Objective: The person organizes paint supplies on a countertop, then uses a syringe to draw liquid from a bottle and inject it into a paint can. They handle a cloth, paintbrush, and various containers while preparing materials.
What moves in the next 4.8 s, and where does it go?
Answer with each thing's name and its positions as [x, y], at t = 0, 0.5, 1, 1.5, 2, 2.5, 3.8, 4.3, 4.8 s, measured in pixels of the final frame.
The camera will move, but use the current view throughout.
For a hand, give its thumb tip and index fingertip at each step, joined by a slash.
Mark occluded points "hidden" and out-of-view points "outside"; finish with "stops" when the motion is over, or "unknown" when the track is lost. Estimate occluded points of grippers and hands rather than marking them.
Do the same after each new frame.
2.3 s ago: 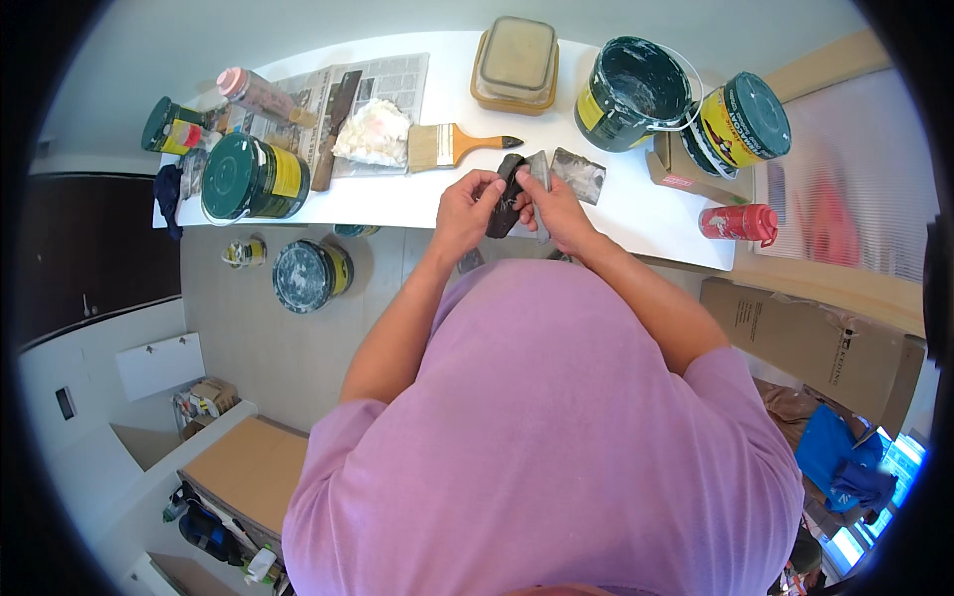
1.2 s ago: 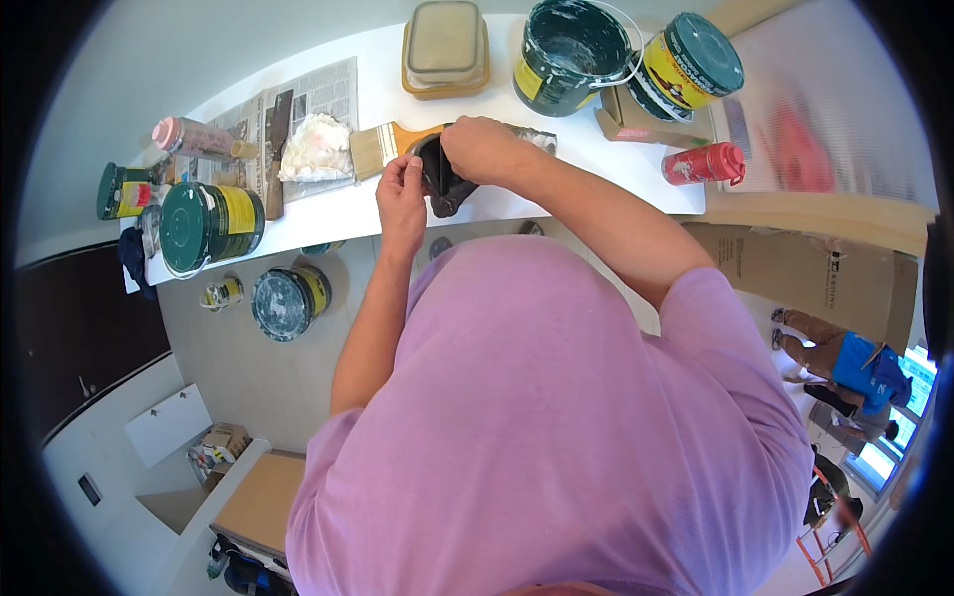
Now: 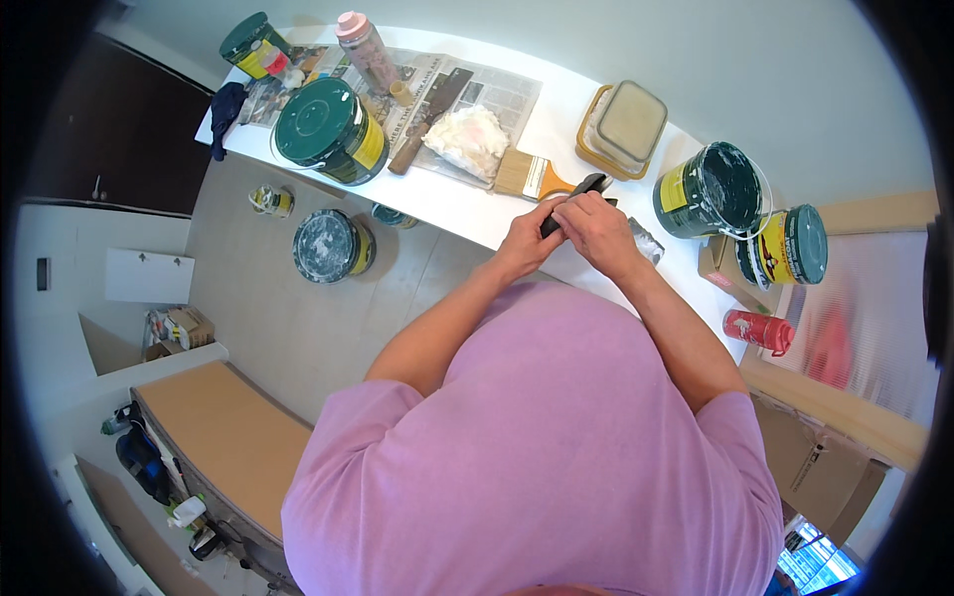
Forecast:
black paint-spotted pouch: [574, 203] [556, 225] [561, 220] [554, 215] [547, 234] [556, 251] [682, 299] stops
gray and white sandpaper square: [645, 241] [645, 241] [645, 241] [645, 241] [645, 241] [645, 241] [639, 241] [693, 305] [695, 297]
left hand: [565, 230]/[569, 200] [561, 232]/[565, 210] [569, 230]/[570, 196] [566, 218]/[567, 190] [535, 225]/[544, 214] [476, 166]/[484, 176] [615, 256]/[634, 225] [663, 306]/[692, 282] [572, 293]/[563, 292]
right hand: [562, 221]/[562, 210] [576, 212]/[572, 206] [596, 205]/[592, 200] [578, 201]/[575, 195] [584, 224]/[584, 216] [583, 252]/[580, 244] [694, 303]/[687, 301] [690, 332]/[690, 329] [578, 408]/[566, 420]

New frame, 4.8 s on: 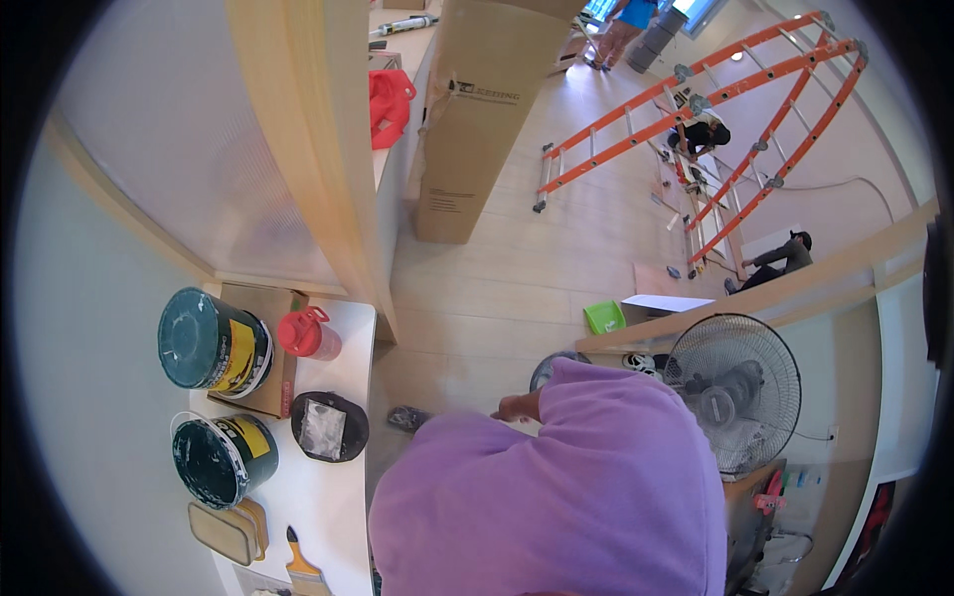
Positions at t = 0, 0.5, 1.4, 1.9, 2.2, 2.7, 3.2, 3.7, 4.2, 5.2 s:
left hand: [377, 504]/[380, 502] [399, 493]/[403, 491] [509, 585]/[511, 570] outside outside outside outside outside outside outside
right hand: [488, 416]/[505, 414] [403, 415]/[406, 404] [433, 545]/[443, 519] outside/[437, 582] outside [595, 537]/[599, 533] [502, 554]/[497, 543] [593, 535]/[600, 533] [505, 547]/[502, 542] outside

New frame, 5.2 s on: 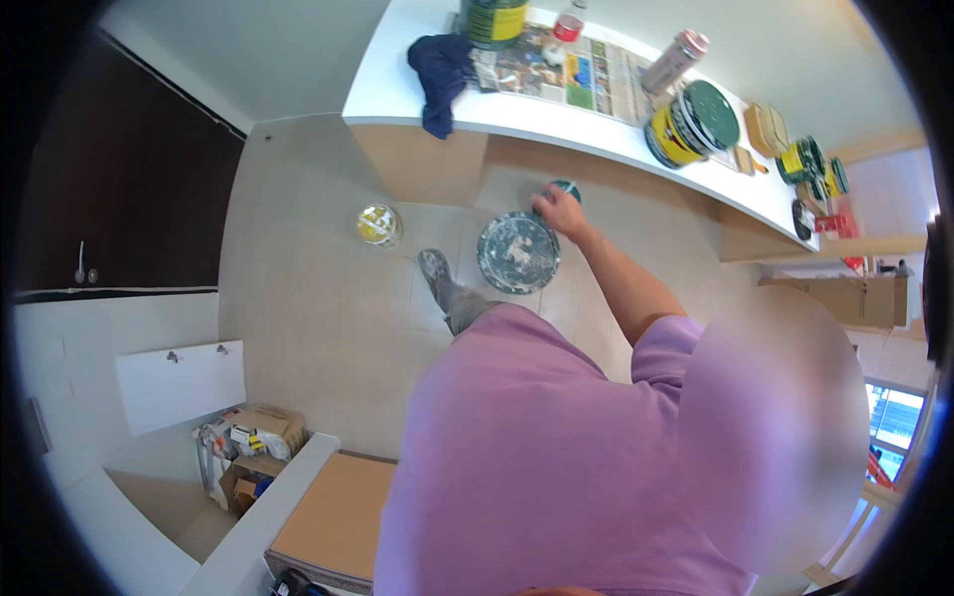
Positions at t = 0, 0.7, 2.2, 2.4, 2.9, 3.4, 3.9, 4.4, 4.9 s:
navy blue cloth: [441, 76] [412, 45] [444, 101] [370, 107] [351, 122] [607, 161] [397, 92] [657, 186] [343, 124]
newspaper with color photos: [559, 72] [559, 72] [559, 72] [559, 72] [528, 73] [545, 62] [554, 55] [531, 51] [482, 60]
left hand: [405, 419]/[407, 419] [308, 371]/[313, 374] [287, 194]/[291, 192] [360, 105]/[370, 91] [456, 78]/[479, 80] [467, 50]/[488, 48] [464, 42]/[480, 41] [465, 47]/[480, 47] [436, 69]/[453, 60]
right hand: [532, 199]/[539, 190] [418, 49]/[434, 23] [436, 136]/[453, 103] [337, 131]/[344, 102] [324, 139]/[330, 104] [607, 167]/[629, 162] [386, 110]/[395, 82] [650, 191]/[675, 198] [337, 135]/[335, 124]

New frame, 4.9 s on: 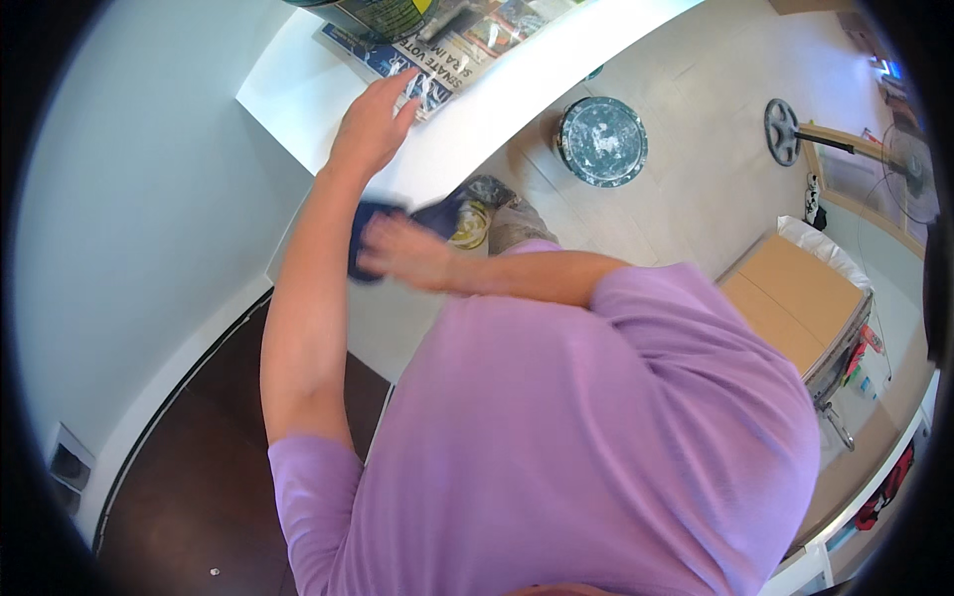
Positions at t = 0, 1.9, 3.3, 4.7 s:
navy blue cloth: [385, 235] [518, 65] [497, 86] [497, 86]
green can with yellow label: [380, 13] [380, 13] outside [302, 39]
round green lid: hidden outside outside [530, 13]
newspaper with color photos: [447, 42] outside stops
left hand: [410, 101]/[409, 71] outside/[283, 13] outside outside/[247, 23]
right hand: [398, 252]/[380, 245] [524, 56]/[548, 27] [578, 22]/[573, 49] [644, 181]/[640, 191]

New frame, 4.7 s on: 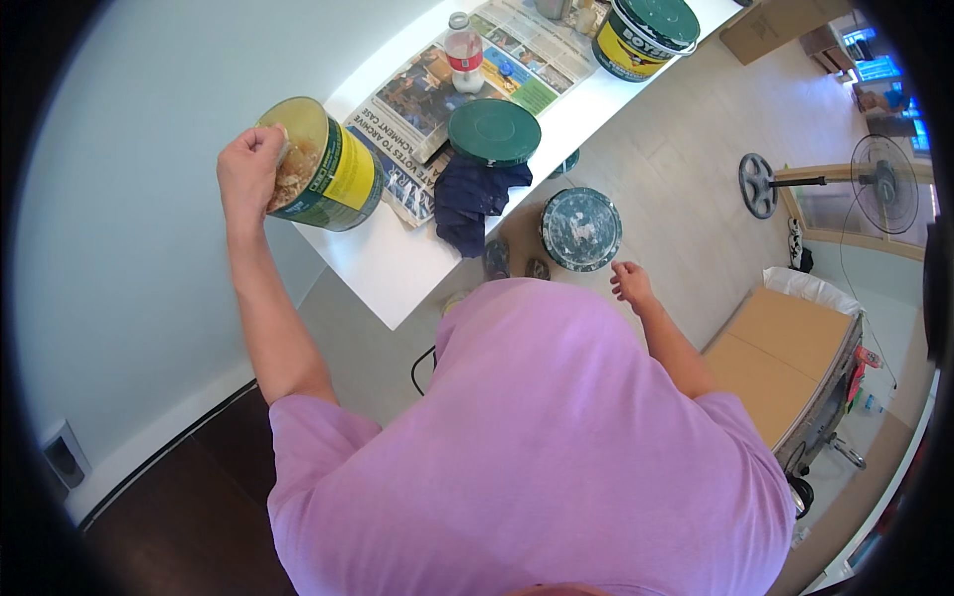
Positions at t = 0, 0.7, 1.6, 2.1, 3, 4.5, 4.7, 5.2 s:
green can with yellow label: [320, 167] [294, 235] [391, 464] [365, 422] [418, 307] hidden hidden hidden
clear plastic bottle with red label: [464, 55] [464, 55] hidden hidden hidden [469, 60] [487, 60] [417, 94]
left hand: [278, 125]/[277, 144] [240, 221]/[251, 237] [327, 484]/[349, 489] [334, 435]/[348, 442] [421, 308]/[419, 305] [458, 129]/[440, 111] [469, 100]/[436, 77] [452, 115]/[416, 94]
right hand: [613, 263]/[611, 272] [618, 284]/[620, 290] [625, 284]/[628, 289] [508, 292]/[503, 278] [407, 296]/[404, 264] [458, 46]/[463, 31] [479, 27]/[495, 20] [534, 126]/[540, 133]

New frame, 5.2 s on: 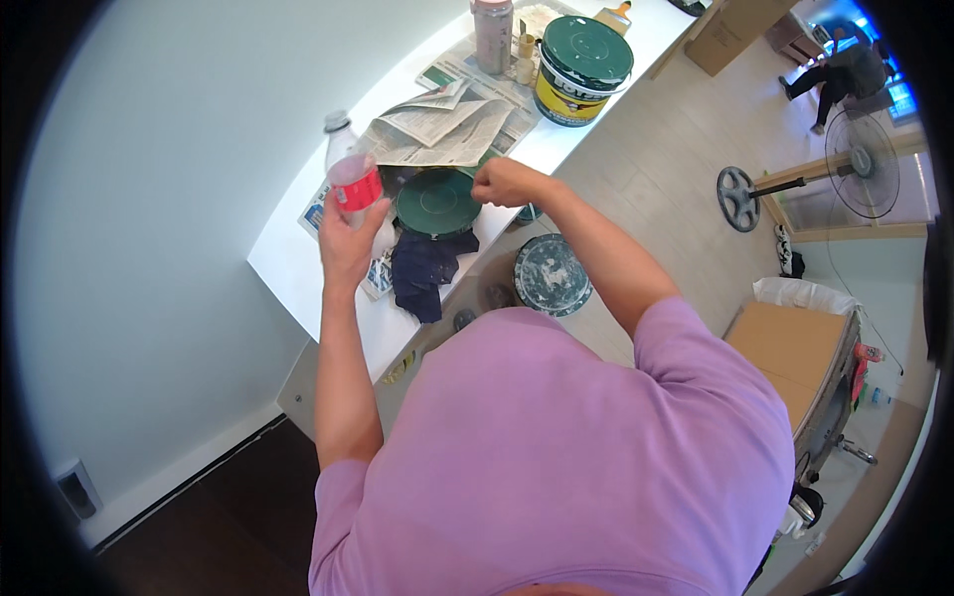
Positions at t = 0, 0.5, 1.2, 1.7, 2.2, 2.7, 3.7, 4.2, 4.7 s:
clear plastic bottle with red label: [355, 183] [325, 282] [440, 246] [554, 327] [621, 406] [663, 418] [622, 291] [740, 295] [791, 312]
small blue lighter: hidden [448, 140] [585, 340] [572, 447] [594, 477] hidden hidden hidden hidden
left hand: [386, 201]/[356, 181] [359, 292]/[322, 271] [449, 290]/[430, 236] [526, 363]/[545, 309] [609, 418]/[641, 390] [650, 435]/[682, 409] [617, 320]/[633, 284] [733, 318]/[744, 290] [783, 328]/[794, 308]
right hand: [476, 192]/[485, 196] [447, 148]/[447, 137] [582, 327]/[578, 337] [567, 437]/[562, 441] [595, 469]/[588, 468] [556, 490]/[553, 493] [584, 433]/[575, 434] [658, 414]/[649, 416] [645, 421]/[646, 419]

